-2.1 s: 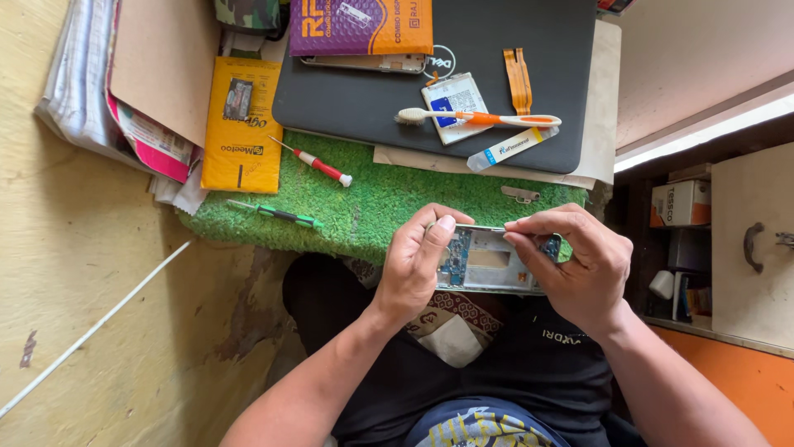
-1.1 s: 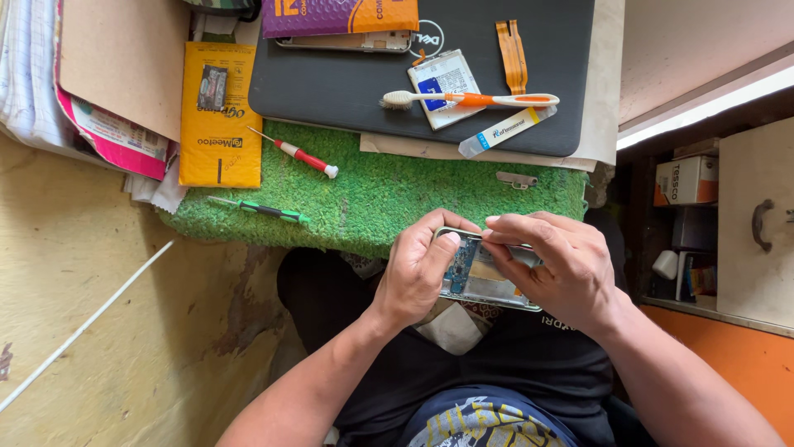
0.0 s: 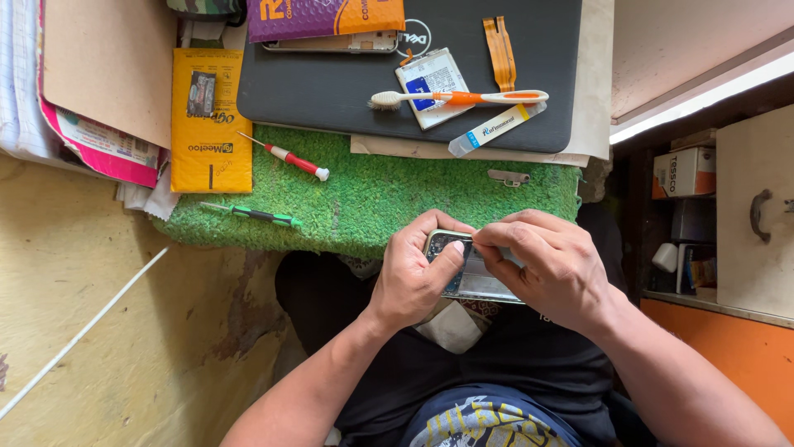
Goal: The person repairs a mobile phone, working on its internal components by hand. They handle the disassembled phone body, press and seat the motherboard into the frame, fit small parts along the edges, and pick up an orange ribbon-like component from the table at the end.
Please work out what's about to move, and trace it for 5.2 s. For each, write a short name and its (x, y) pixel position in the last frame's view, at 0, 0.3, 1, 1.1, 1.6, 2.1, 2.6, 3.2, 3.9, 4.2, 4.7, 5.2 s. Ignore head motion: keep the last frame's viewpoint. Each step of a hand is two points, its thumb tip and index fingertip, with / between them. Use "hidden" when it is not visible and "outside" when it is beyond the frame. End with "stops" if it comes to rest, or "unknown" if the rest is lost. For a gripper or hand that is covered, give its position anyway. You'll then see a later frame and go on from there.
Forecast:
disassembled phone body with blue circuit boards: (486, 269) (484, 270) (485, 268) (485, 268) (480, 265) (474, 260) (469, 252) (481, 223) (513, 236) (512, 238) (513, 243) (502, 256)
left hand: (462, 247)/(468, 239) (465, 247)/(468, 239) (463, 247)/(466, 238) (462, 249)/(465, 239) (459, 240)/(461, 236) (455, 233)/(456, 231) (451, 226)/(449, 225) (436, 216)/(442, 208) (458, 250)/(479, 219) (465, 254)/(479, 225) (468, 250)/(473, 241) (470, 243)/(466, 254)
right hand: (479, 252)/(486, 233) (479, 255)/(482, 240) (476, 246)/(488, 229) (477, 246)/(490, 227) (482, 244)/(484, 225) (485, 248)/(468, 227) (476, 249)/(460, 230) (512, 208)/(533, 150) (527, 192)/(542, 159) (526, 196)/(542, 163) (525, 209)/(544, 172) (513, 230)/(526, 189)

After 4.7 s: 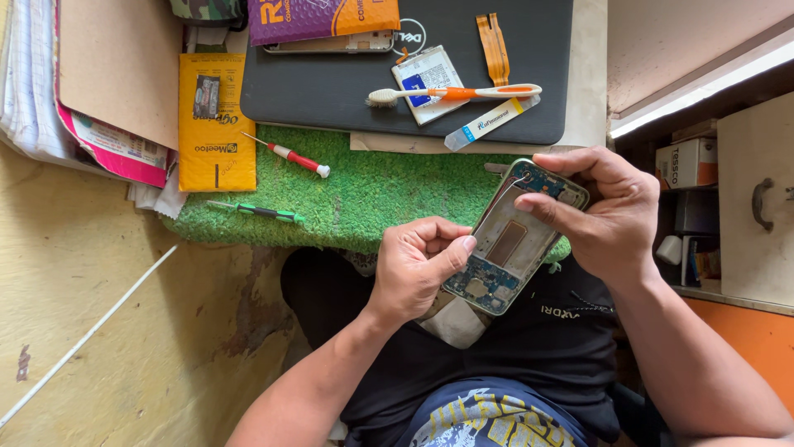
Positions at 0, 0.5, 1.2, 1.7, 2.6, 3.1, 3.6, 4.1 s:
disassembled phone body with blue circuit boards: (512, 236) (502, 249) (487, 278) (490, 282) (488, 283) (487, 287) (486, 297) (487, 303)
left hand: (468, 244)/(473, 235) (470, 237)/(467, 248) (470, 239)/(469, 235) (468, 246)/(471, 240) (476, 255)/(476, 250) (475, 255)/(475, 247) (476, 255)/(477, 249) (478, 259)/(479, 253)
right hand: (524, 202)/(542, 165) (512, 223)/(524, 182) (492, 252)/(494, 213) (490, 261)/(493, 221) (499, 236)/(494, 223) (493, 242)/(489, 229) (499, 250)/(492, 234) (503, 250)/(493, 237)

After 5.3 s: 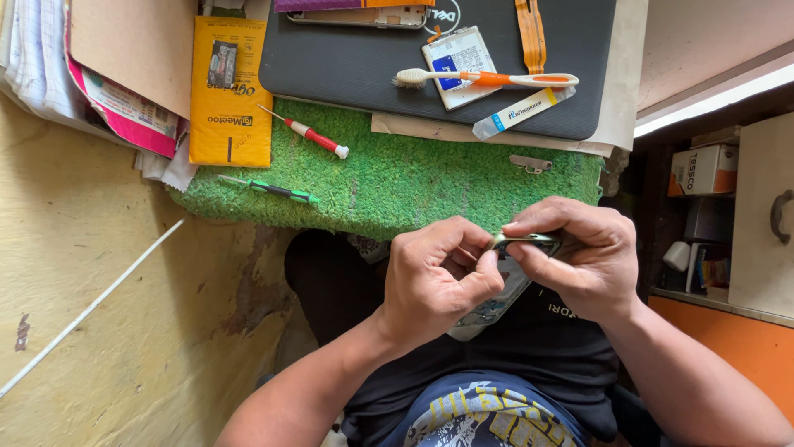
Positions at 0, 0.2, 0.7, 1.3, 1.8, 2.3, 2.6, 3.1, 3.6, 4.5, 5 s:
left hand: (494, 256)/(489, 254) (497, 260)/(493, 251) (500, 266)/(494, 253) (500, 269)/(492, 257) (484, 236)/(505, 220) (479, 250)/(505, 216) (482, 252)/(505, 213) (483, 244)/(490, 230) (486, 244)/(486, 235) (485, 242)/(490, 234) (484, 235)/(490, 237)
right hand: (516, 252)/(515, 233) (517, 255)/(516, 238) (518, 260)/(518, 243) (516, 261)/(519, 246) (526, 220)/(531, 204) (528, 214)/(534, 201) (527, 215)/(533, 202) (518, 230)/(523, 218) (511, 233)/(516, 222) (507, 223)/(505, 210) (504, 228)/(504, 217)

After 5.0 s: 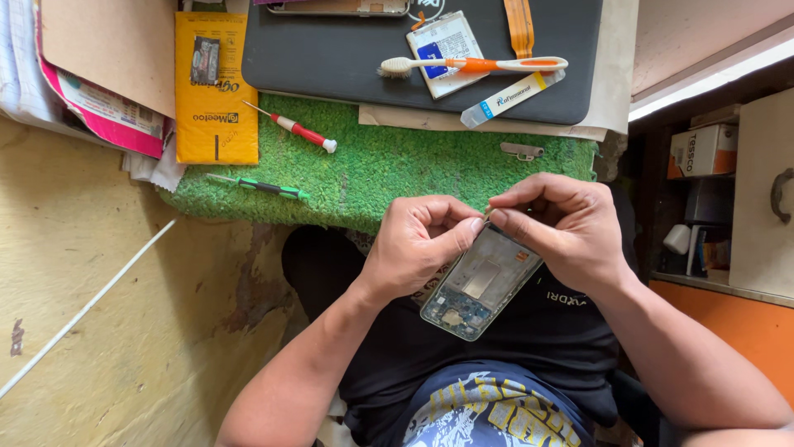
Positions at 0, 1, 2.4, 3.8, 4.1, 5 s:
disassembled phone body with blue circuit boards: (484, 277) (410, 200) (430, 206) (409, 193) stops
left hand: (479, 226)/(486, 227) (430, 193)/(412, 155) (467, 206)/(461, 195) (444, 191)/(432, 178) (445, 189)/(433, 179) (448, 187)/(440, 180)
right hand: (499, 218)/(499, 207) (503, 206)/(496, 198) (488, 210)/(485, 207) (489, 212)/(484, 202) (489, 213)/(474, 201) (486, 216)/(469, 201)

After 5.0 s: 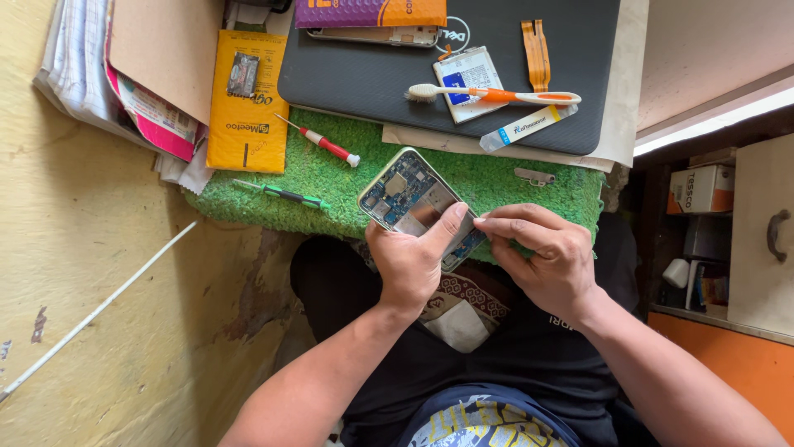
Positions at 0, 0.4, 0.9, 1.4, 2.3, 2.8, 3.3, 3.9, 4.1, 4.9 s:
disassembled phone body with blue circuit boards: (423, 210) (423, 209) (423, 210) (421, 209) (428, 210) (435, 211) (433, 211) (438, 212) stops
left hand: (460, 207)/(452, 200) (459, 208)/(450, 199) (459, 206)/(449, 198) (456, 204)/(444, 196) (462, 208)/(449, 195) (471, 212)/(462, 201) (469, 214)/(457, 200) (476, 217)/(468, 205) (478, 221)/(470, 209) (485, 224)/(442, 188)
right hand: (494, 237)/(479, 221) (497, 238)/(483, 225) (495, 242)/(484, 227) (497, 238)/(484, 226) (493, 231)/(492, 223) (495, 231)/(498, 228) (492, 232)/(492, 227) stops

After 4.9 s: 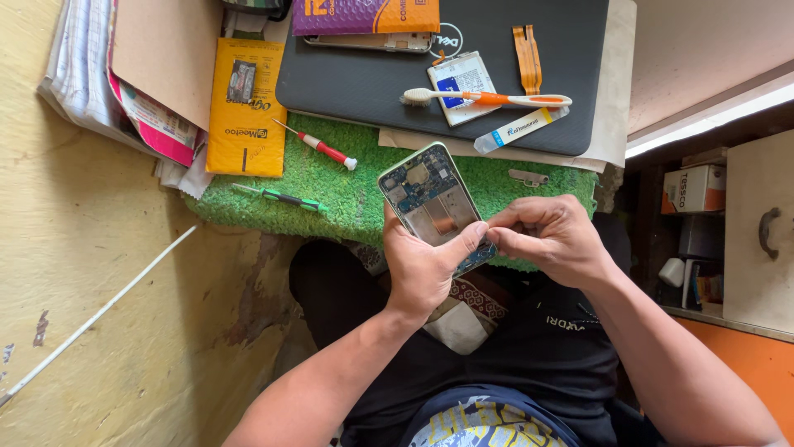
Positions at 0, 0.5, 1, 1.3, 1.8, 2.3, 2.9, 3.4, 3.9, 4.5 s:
disassembled phone body with blue circuit boards: (438, 210) (430, 205) (420, 204) (413, 200) (412, 199) (410, 197) (410, 186) (421, 186) stops
left hand: (481, 225)/(438, 190) (475, 221)/(440, 189) (470, 222)/(429, 194) (467, 215)/(437, 193) (464, 213)/(439, 194) (464, 212)/(444, 199) (463, 207)/(449, 194) (468, 210)/(432, 167) (453, 197)/(435, 169) (438, 194)/(421, 168)
right hand: (491, 236)/(486, 231) (495, 240)/(483, 223) (493, 233)/(489, 227) (489, 235)/(481, 227) (488, 233)/(478, 220) (484, 238)/(476, 225) (483, 237)/(473, 222) (498, 224)/(490, 214) (508, 220)/(503, 207) (477, 249)/(468, 232)

